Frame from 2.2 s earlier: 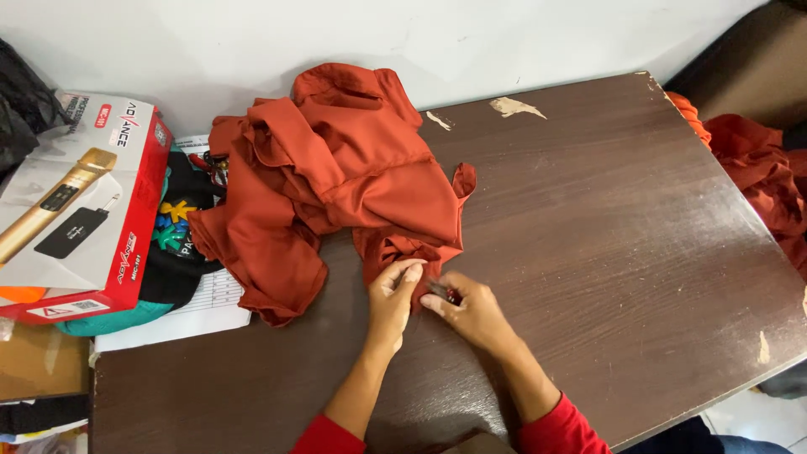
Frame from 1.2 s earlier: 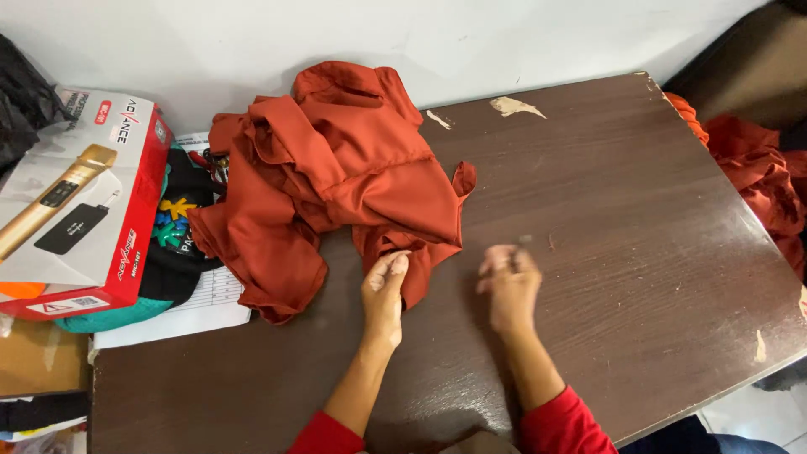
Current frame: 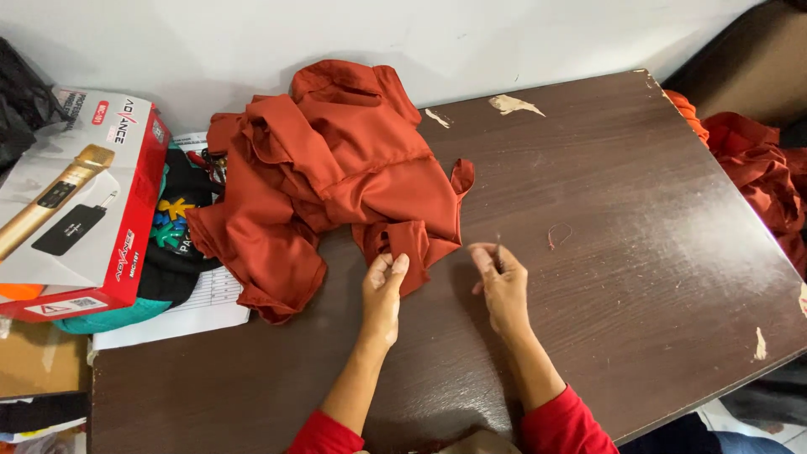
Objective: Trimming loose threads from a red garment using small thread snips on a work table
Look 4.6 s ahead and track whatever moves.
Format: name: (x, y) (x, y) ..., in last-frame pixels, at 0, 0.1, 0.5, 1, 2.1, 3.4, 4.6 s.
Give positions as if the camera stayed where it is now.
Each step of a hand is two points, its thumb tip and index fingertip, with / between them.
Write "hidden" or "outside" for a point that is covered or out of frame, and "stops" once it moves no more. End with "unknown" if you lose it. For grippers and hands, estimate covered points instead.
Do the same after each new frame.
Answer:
small thread snips: (498, 253) (480, 263) (462, 277) (431, 299) (448, 281) (466, 289) (486, 272)
left hand: (403, 257)/(405, 262) (407, 257)/(407, 261) (427, 264)/(422, 264) (400, 256)/(398, 256) (410, 256)/(407, 257) (397, 255)/(394, 258) (414, 256)/(420, 253)
right hand: (477, 247)/(471, 251) (456, 260)/(455, 260) (441, 272)/(439, 274) (415, 311)/(420, 291) (436, 284)/(442, 274) (437, 291)/(440, 296) (472, 259)/(468, 263)

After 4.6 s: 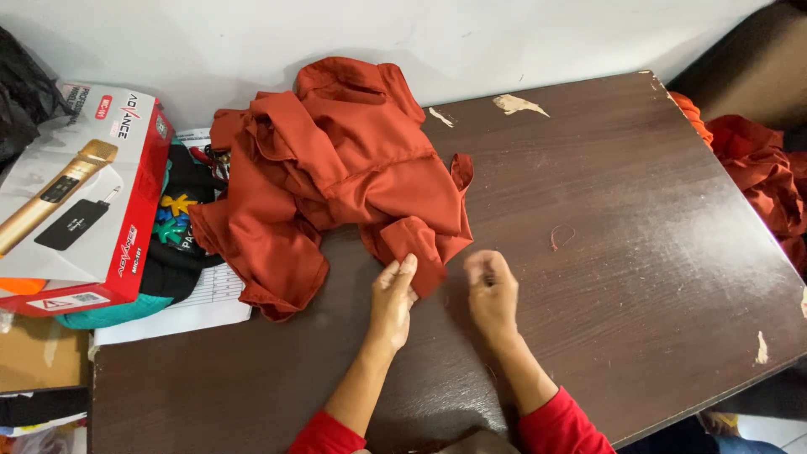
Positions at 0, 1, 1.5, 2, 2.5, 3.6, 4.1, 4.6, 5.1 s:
small thread snips: (488, 274) (457, 291) (497, 273) (498, 256) (453, 265) (545, 262) (399, 318) (551, 244) (475, 271)
left hand: (416, 256)/(422, 254) (402, 267)/(411, 263) (401, 270)/(412, 265) (375, 252)/(383, 247) (378, 250)/(385, 247) (350, 252)/(355, 246) (350, 242)/(361, 239) (363, 253)/(360, 226) (366, 241)/(379, 222)
right hand: (474, 260)/(470, 264) (430, 285)/(435, 264) (485, 263)/(483, 263) (477, 254)/(476, 254) (445, 273)/(456, 261) (532, 250)/(530, 237) (404, 324)/(386, 293) (546, 254)/(554, 237) (447, 269)/(462, 236)

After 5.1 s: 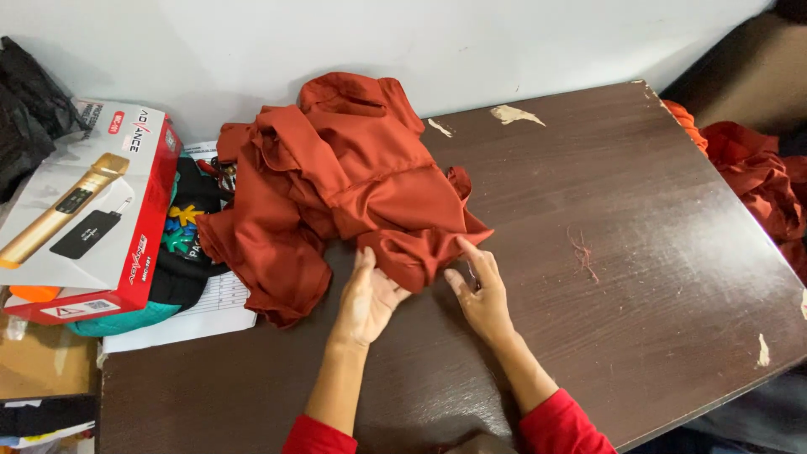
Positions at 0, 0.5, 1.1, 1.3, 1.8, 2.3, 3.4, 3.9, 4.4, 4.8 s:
small thread snips: (473, 274) (468, 284) (458, 297) (464, 299) (461, 292) (445, 297) (441, 285) (444, 285) (439, 298) (447, 315)
left hand: (366, 247)/(379, 228) (409, 264)/(414, 255) (418, 264)/(405, 249) (414, 267)/(405, 254) (416, 279)/(408, 270) (403, 259)/(394, 247) (407, 262)/(397, 249) (412, 261)/(401, 249) (425, 269)/(414, 265) (413, 259)/(401, 257)
right hand: (446, 273)/(460, 240) (437, 283)/(443, 251) (428, 290)/(422, 275) (435, 286)/(426, 285) (443, 281)/(441, 281) (427, 307)/(429, 283) (434, 291)/(440, 277) (432, 288)/(439, 273) (436, 296)/(429, 284) (421, 321)/(418, 318)

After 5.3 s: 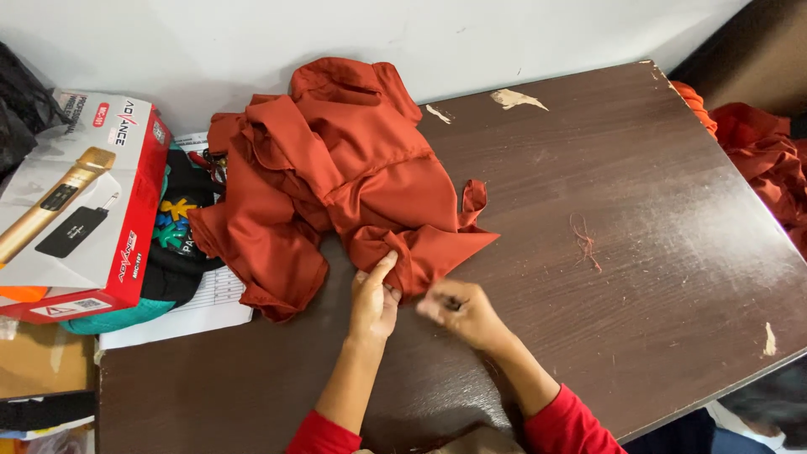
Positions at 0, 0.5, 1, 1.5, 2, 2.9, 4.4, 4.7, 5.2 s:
rust-red garment: (337, 178) (336, 179) (338, 180) (339, 181) (341, 181) (342, 187) (323, 197) (322, 196) (312, 201)
small thread snips: (450, 303) (524, 257) (477, 283) (496, 273) (531, 257) (515, 241) (470, 274) (434, 310) (415, 322)
left hand: (398, 255)/(385, 256) (402, 248)/(389, 255) (421, 252)/(405, 254) (433, 266)/(420, 252) (417, 272)/(405, 256) (422, 321)/(416, 303) (287, 316)/(295, 312) (346, 305)/(355, 302) (363, 312)/(363, 300)
right hand: (419, 313)/(421, 305) (505, 244)/(504, 247) (447, 265)/(447, 258) (487, 259)/(478, 264) (513, 244)/(504, 231) (504, 228)/(505, 209) (459, 263)/(446, 256) (407, 297)/(399, 285) (390, 316)/(394, 320)

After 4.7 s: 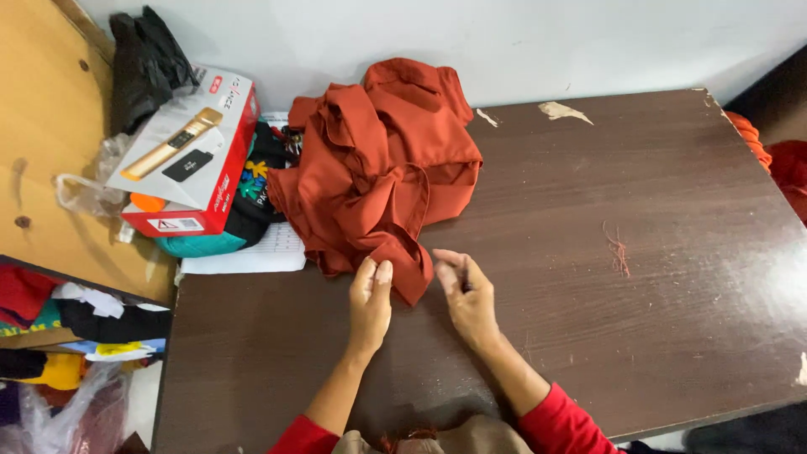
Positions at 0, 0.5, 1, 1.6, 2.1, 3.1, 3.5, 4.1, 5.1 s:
rust-red garment: (377, 170) (369, 172) (370, 173) (371, 173) (370, 173) (372, 166) (373, 169) (386, 187) (373, 171)
small thread snips: (463, 277) (444, 291) (436, 292) (431, 298) (448, 293) (446, 295) (447, 295) (434, 294) (465, 289)
left hand: (384, 269)/(392, 268) (399, 273)/(400, 264) (384, 274)/(386, 262) (394, 280)/(395, 268) (411, 293)/(411, 278) stops
right hand: (440, 263)/(434, 251) (422, 283)/(425, 287) (428, 299)/(430, 289) (422, 300)/(426, 293) (426, 297)/(435, 277) (433, 294)/(430, 287) (433, 286)/(434, 289) (426, 297)/(429, 283) (442, 281)/(438, 275)

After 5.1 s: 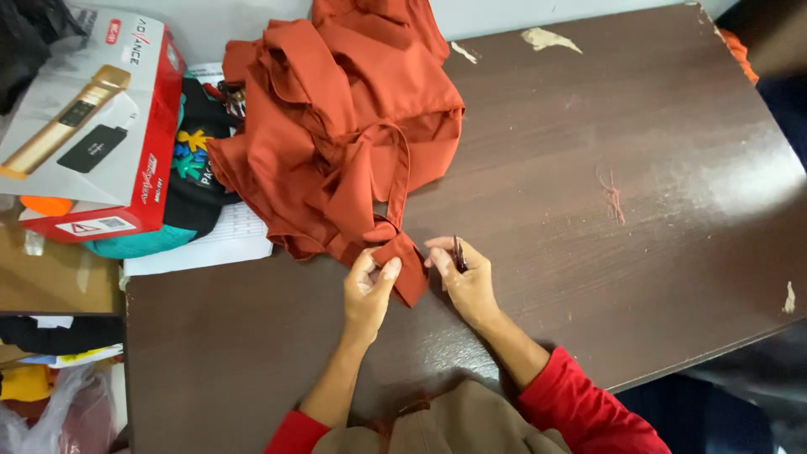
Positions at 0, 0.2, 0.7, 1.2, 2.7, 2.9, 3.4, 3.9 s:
small thread snips: (459, 256) (455, 259) (426, 283) (482, 246) (409, 187) (425, 200) (426, 309) (420, 263)
left hand: (394, 262)/(393, 254) (394, 262)/(393, 252) (395, 264)/(393, 251) (397, 263)/(394, 249) (404, 273)/(396, 283) (265, 246)/(248, 233) (395, 268)/(388, 242) (390, 284)/(380, 233)
right hand: (433, 249)/(428, 243) (429, 254)/(425, 250) (421, 274)/(414, 269) (472, 231)/(469, 227) (401, 196)/(410, 188) (418, 211)/(424, 198) (395, 311)/(395, 304) (395, 266)/(389, 259)

